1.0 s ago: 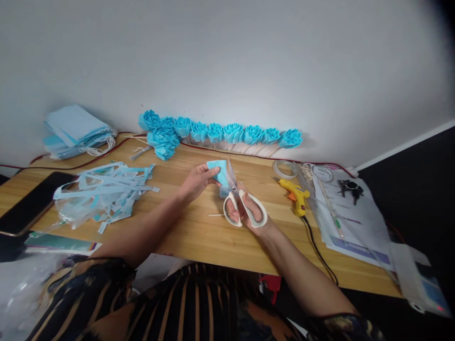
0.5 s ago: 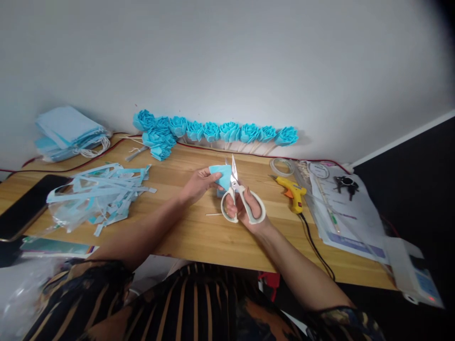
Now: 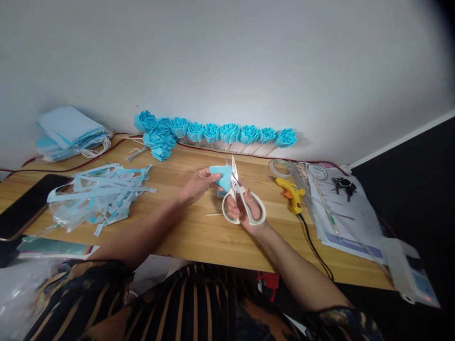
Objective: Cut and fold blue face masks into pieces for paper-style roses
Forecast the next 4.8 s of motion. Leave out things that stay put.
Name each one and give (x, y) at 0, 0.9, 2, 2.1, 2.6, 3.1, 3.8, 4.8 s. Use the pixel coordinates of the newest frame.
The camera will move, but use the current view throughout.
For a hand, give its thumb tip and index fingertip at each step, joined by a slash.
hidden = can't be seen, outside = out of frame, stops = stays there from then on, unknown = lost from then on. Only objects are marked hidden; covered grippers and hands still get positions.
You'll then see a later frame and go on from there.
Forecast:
white-handled scissors: (238, 193) (256, 187) (268, 186) (271, 187) (265, 193) (274, 195) stops
small blue-and-white mask square: (222, 176) (218, 174) (215, 170) (216, 170) (217, 175) (224, 190) (226, 181) (229, 186)
left hand: (223, 176)/(224, 178) (219, 172)/(219, 173) (218, 168)/(216, 169) (219, 169)/(218, 170) (222, 172)/(219, 175) (232, 188)/(228, 188) (227, 176)/(221, 182) (230, 181)/(226, 185)
right hand: (246, 190)/(231, 188) (261, 183)/(249, 182) (260, 193)/(264, 178) (259, 192)/(265, 178) (266, 199)/(265, 187) (224, 182)/(224, 180) (256, 162)/(249, 159) (231, 178)/(234, 184)

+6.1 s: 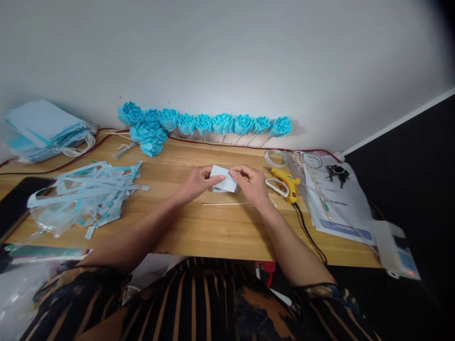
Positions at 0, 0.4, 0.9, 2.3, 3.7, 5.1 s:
small blue-and-white mask square: (223, 179) (230, 174) (230, 174) (227, 175) (224, 176) (253, 159)
left hand: (227, 178)/(222, 180) (229, 180)/(221, 187) (228, 181)/(223, 186) (224, 177)/(220, 181) (221, 168)/(216, 180) (219, 192)/(223, 193)
right hand: (231, 172)/(228, 174) (239, 166)/(236, 168) (240, 166)/(237, 169) (234, 169)/(231, 168) (229, 173)/(229, 170) (260, 155)/(258, 157)

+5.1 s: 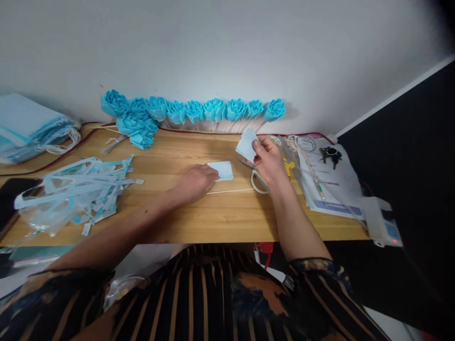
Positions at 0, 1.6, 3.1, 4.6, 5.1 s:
white-handled scissors: (257, 173) (260, 167) (269, 194) (202, 215) (142, 191)
left hand: (215, 181)/(219, 181) (220, 182)/(222, 181) (229, 165)/(223, 170) (202, 179)/(197, 178) (182, 171)/(177, 175)
right hand: (254, 140)/(253, 142) (262, 167)/(260, 159) (265, 190)/(255, 175) (246, 192)/(231, 181) (214, 179)/(204, 172)

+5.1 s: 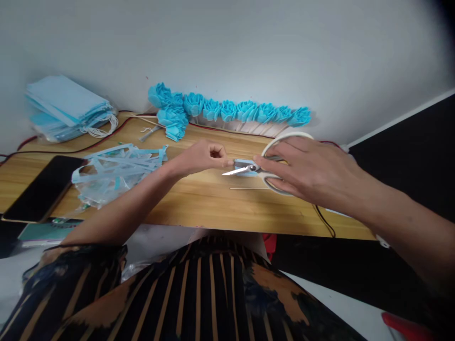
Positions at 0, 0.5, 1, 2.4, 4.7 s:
white-handled scissors: (260, 168) (236, 160) (234, 159) (285, 174) (287, 182)
left hand: (233, 162)/(223, 166) (204, 158)/(203, 161) (201, 158)/(199, 161) (235, 167)/(235, 167) (183, 226)/(167, 250)
right hand: (270, 170)/(258, 164) (245, 162)/(235, 157) (242, 164)/(232, 158) (296, 178)/(281, 169) (298, 182)/(273, 183)

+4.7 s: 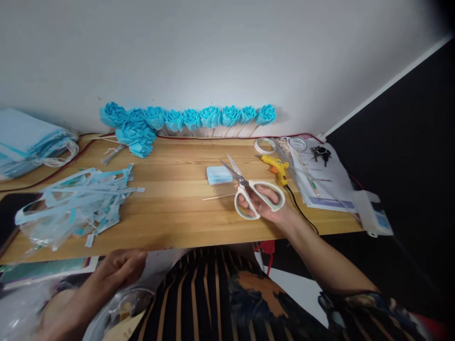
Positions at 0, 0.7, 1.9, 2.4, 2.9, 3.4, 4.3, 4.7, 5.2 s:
white-handled scissors: (248, 188) (210, 234) (210, 230) (204, 230) (207, 230) (209, 231) (218, 236) (231, 236) (262, 177)
left hand: (143, 252)/(127, 282) (206, 203)/(208, 205) (197, 200)/(208, 202) (187, 201)/(209, 203) (188, 201)/(209, 204) (191, 202)/(210, 204) (200, 202)/(196, 200) (195, 185)/(197, 189) (177, 223)/(166, 230)
right hand: (256, 187)/(236, 190) (225, 218)/(222, 226) (226, 215)/(226, 226) (222, 215)/(224, 224) (224, 214)/(225, 222) (225, 215)/(225, 224) (231, 218)/(226, 227) (239, 219)/(232, 229) (263, 180)/(261, 169)

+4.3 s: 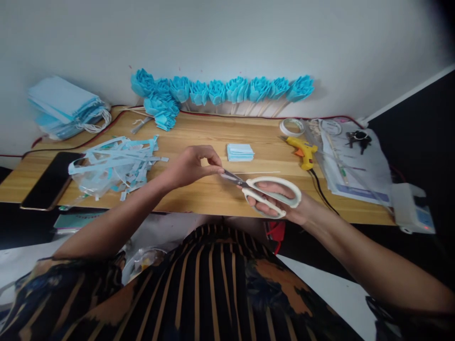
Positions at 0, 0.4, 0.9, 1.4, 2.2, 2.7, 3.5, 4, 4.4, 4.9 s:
white-handled scissors: (251, 188) (262, 190) (287, 156) (292, 157) stops
thin wooden skewer: hidden (259, 172) (259, 172) (259, 172) (331, 174) (320, 169) stops
left hand: (224, 171)/(219, 169) (220, 154)/(220, 160) (201, 188)/(190, 194) (182, 224)/(167, 246) (178, 218)/(179, 220) (174, 220)/(173, 230) (179, 231)/(187, 225) (239, 159)/(245, 158) (237, 168)/(239, 166) (236, 151)/(229, 132)
right hand: (256, 185)/(249, 196) (264, 187)/(254, 199) (286, 161)/(286, 150) (259, 178)/(258, 174) (341, 189)/(341, 191) (320, 174)/(326, 178) (261, 145)/(254, 144) (247, 138)/(241, 136) (240, 150)/(238, 144) (243, 145)/(244, 143)

